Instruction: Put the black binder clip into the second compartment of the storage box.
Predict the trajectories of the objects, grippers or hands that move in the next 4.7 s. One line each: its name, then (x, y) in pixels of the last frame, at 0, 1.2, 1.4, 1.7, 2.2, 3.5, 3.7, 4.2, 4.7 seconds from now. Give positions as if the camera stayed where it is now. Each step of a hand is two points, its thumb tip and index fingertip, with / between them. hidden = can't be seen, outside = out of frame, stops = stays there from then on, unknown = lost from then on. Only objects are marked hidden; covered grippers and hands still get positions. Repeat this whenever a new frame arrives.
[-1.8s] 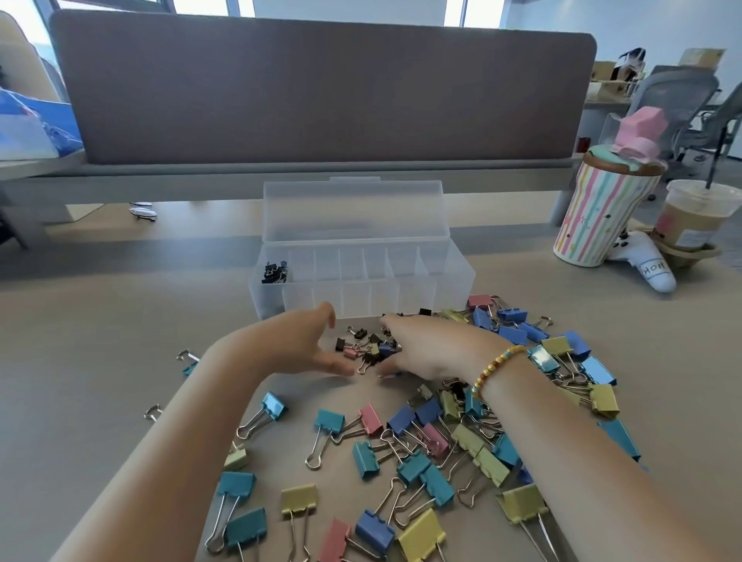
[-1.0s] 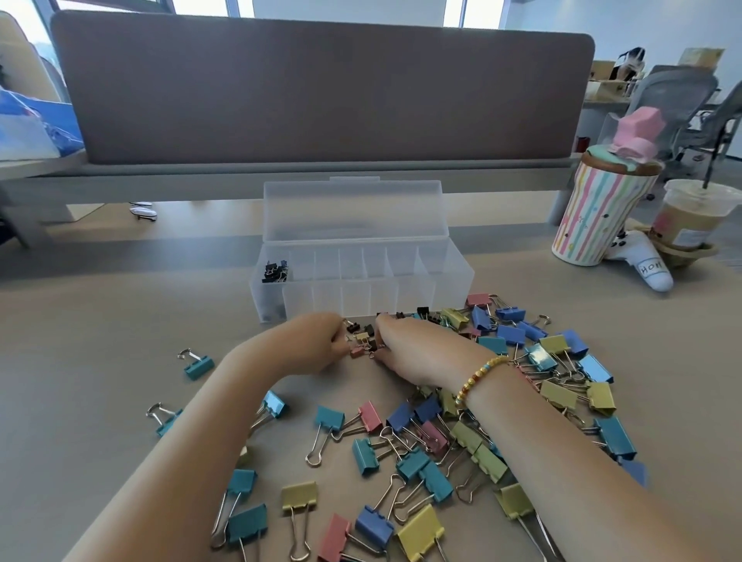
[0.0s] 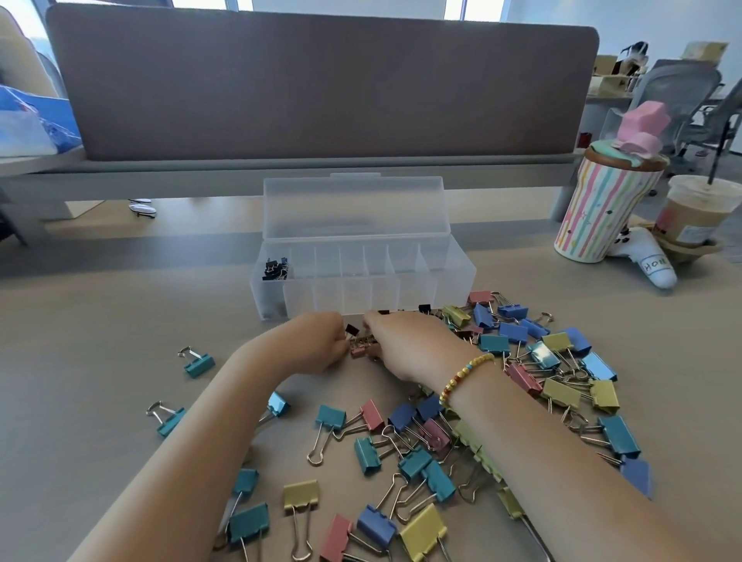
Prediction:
bunch of small binder clips: (351, 334) (281, 315) (263, 314) hidden hidden hidden hidden (327, 291) (370, 298)
bunch of small binder clips: (368, 343) (394, 315) (389, 311) (387, 315) (397, 309) (360, 370) (349, 370) (447, 291) (451, 286)
left hand: (346, 335)/(336, 339) (291, 275)/(289, 293) (277, 282)/(293, 279) (325, 371)/(315, 368) (302, 375)/(295, 378) (307, 328)/(297, 320) (308, 334)/(298, 332) (346, 269)/(341, 274) (391, 266)/(404, 277)
right hand: (380, 337)/(368, 319) (377, 294)/(379, 297) (376, 295)/(372, 296) (368, 298)/(375, 301) (381, 299)/(381, 295) (332, 402)/(342, 376) (333, 398)/(333, 381) (418, 262)/(433, 275) (431, 253)/(425, 267)

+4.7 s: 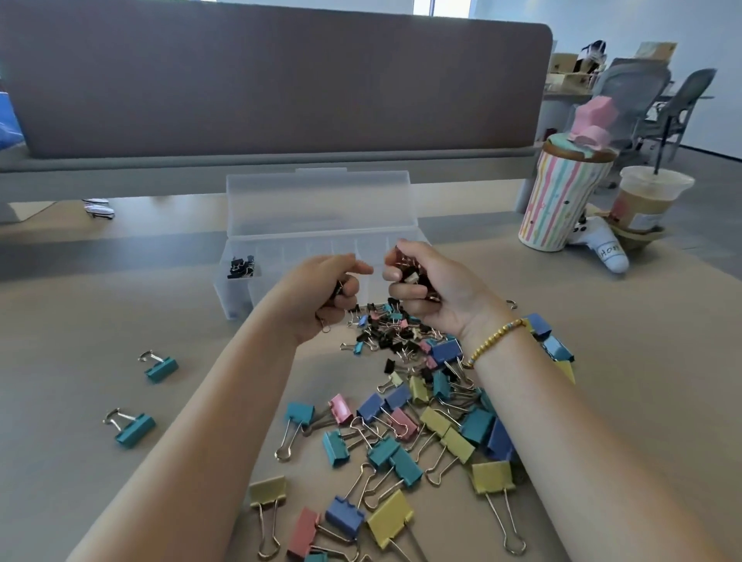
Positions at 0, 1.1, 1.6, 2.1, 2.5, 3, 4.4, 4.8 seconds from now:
bunch of small binder clips: (336, 292) hidden hidden hidden hidden (345, 331) (329, 334) (312, 324)
bunch of small binder clips: (415, 277) hidden hidden hidden hidden (374, 333) (360, 328) (362, 329)
left hand: (356, 260)/(369, 270) (399, 351)/(378, 357) (406, 319)/(377, 347) (400, 372)/(385, 359) (381, 350)/(363, 336) (350, 356)/(351, 285) (343, 349)/(329, 329) (336, 338)/(321, 315)
right hand: (395, 245)/(388, 260) (432, 363)/(462, 356) (422, 353)/(446, 348) (430, 359)/(437, 347) (421, 330)/(431, 339) (368, 368)/(369, 316) (353, 339)/(359, 315) (360, 329)/(357, 317)

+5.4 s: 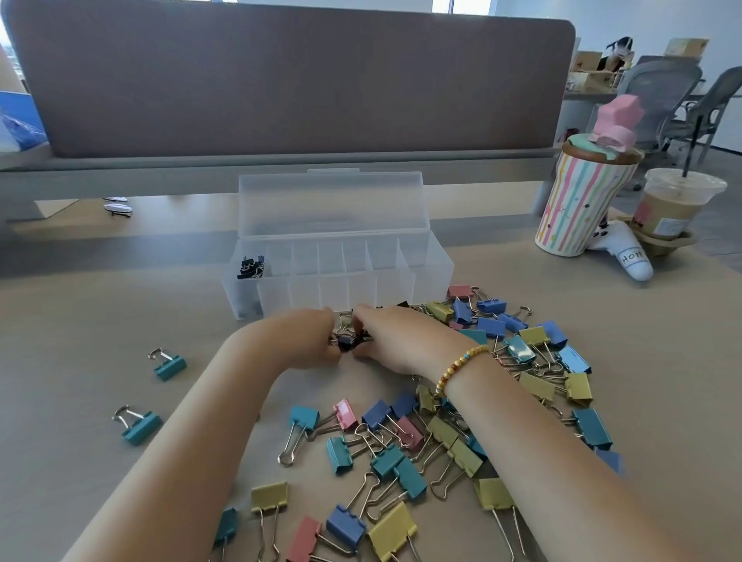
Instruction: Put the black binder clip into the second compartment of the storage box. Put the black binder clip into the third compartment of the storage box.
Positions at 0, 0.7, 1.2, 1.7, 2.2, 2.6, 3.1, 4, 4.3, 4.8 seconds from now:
bunch of small binder clips: (340, 336) (319, 304) (284, 280) (226, 267) (218, 219) (228, 228) (269, 232) (271, 261) (272, 270) (272, 270)
bunch of small binder clips: (359, 335) (382, 309) (400, 288) (324, 233) (287, 244) (282, 243) (282, 270) stops
bunch of mostly black binder clips: hidden hidden hidden hidden hidden hidden hidden (321, 315) (321, 315) (337, 327)
bunch of mostly black binder clips: hidden hidden hidden hidden hidden hidden hidden (398, 317) (386, 322) (368, 330)
left hand: (340, 342)/(325, 325) (337, 281)/(334, 284) (296, 267)/(293, 253) (240, 262)/(229, 251) (224, 212)/(218, 206) (222, 215)/(223, 209) (254, 204)/(266, 212) (318, 280)/(315, 286) (318, 393)/(308, 370) (346, 336)/(354, 301)
right hand: (354, 345)/(360, 323) (376, 331)/(369, 327) (383, 270)/(378, 271) (316, 224)/(313, 215) (289, 233)/(284, 226) (289, 221)/(267, 222) (323, 220)/(310, 209) (368, 244)/(348, 247) (364, 323)/(362, 322) (370, 318)/(352, 305)

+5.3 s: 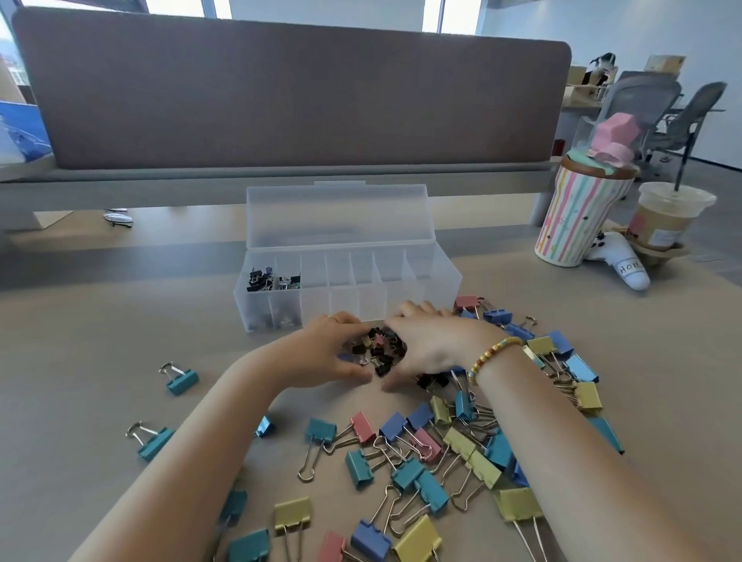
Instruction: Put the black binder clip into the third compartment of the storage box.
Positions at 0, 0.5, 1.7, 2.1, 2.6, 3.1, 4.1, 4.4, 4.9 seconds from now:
bunch of mostly black binder clips: (366, 350) (353, 345) (344, 348) hidden hidden hidden hidden (331, 305) (347, 302)
bunch of mostly black binder clips: (390, 348) (378, 342) (362, 345) (371, 344) (396, 311) hidden hidden (439, 306) (407, 356)
left hand: (378, 374)/(382, 319) (362, 364)/(365, 324) (335, 344)/(329, 330) (326, 314)/(338, 319) (337, 336)/(332, 336) (337, 318)/(359, 324) (337, 322)/(336, 336) (331, 266)/(341, 285) (356, 329)/(346, 317)
right hand: (374, 385)/(380, 322) (359, 362)/(364, 318) (375, 339)/(371, 331) (389, 337)/(373, 333) (388, 306)/(383, 299) (395, 303)/(386, 299) (374, 319)/(391, 335) (433, 263)/(432, 288) (398, 374)/(407, 349)

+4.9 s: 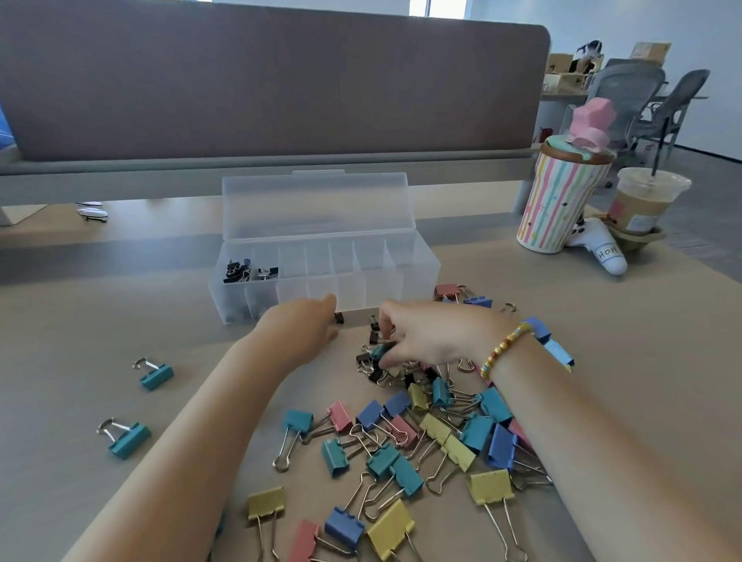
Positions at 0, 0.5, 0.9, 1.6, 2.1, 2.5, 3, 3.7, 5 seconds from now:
bunch of mostly black binder clips: (317, 290) (330, 289) (338, 307) (350, 336) (328, 275) (296, 298) (318, 314) (343, 332) (332, 288)
bunch of mostly black binder clips: (384, 344) (381, 328) (373, 333) (365, 331) (386, 318) (404, 307) hidden hidden hidden
left hand: (335, 320)/(326, 308) (332, 298)/(335, 302) (361, 330)/(338, 330) (343, 336)/(330, 327) (327, 275)/(330, 288) (311, 277)/(309, 290) (334, 348)/(324, 331) (336, 337)/(326, 330) (335, 265)/(335, 278)
right hand: (375, 362)/(385, 337) (360, 351)/(379, 317) (348, 363)/(361, 308) (371, 321)/(371, 308) (389, 290)/(378, 301) (387, 287)/(384, 289) (340, 330)/(373, 307) (374, 305)/(377, 306) (381, 316)/(391, 333)

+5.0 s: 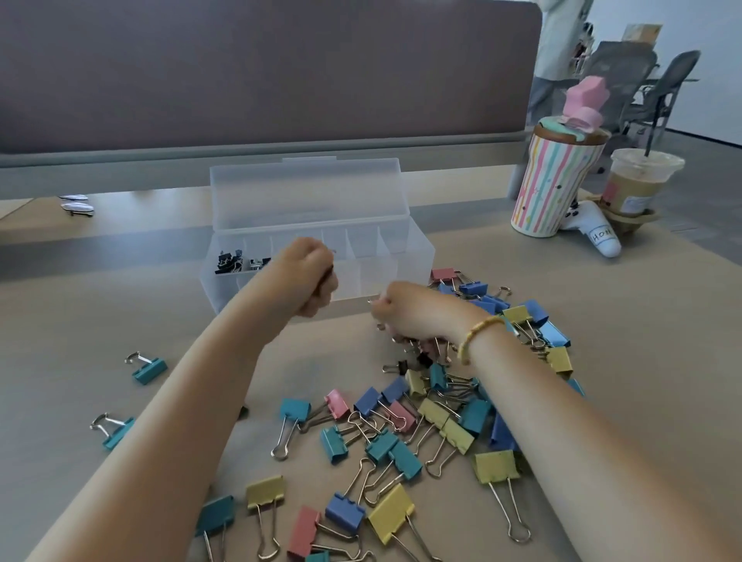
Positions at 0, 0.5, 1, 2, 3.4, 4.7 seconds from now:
bunch of mostly black binder clips: (326, 276) (347, 288) hidden hidden (367, 305) (320, 290)
bunch of mostly black binder clips: hidden (452, 288) hidden hidden (414, 302) (422, 301)
left hand: (328, 252)/(329, 265) (353, 262)/(364, 266) (397, 330)/(388, 352) (370, 335)/(371, 317) (372, 319)/(367, 292) (330, 261)/(333, 274)
right hand: (377, 304)/(388, 320) (429, 257)/(439, 272) (417, 348)/(439, 362) (426, 315)/(422, 299) (415, 275)/(414, 299) (414, 277)/(412, 289)

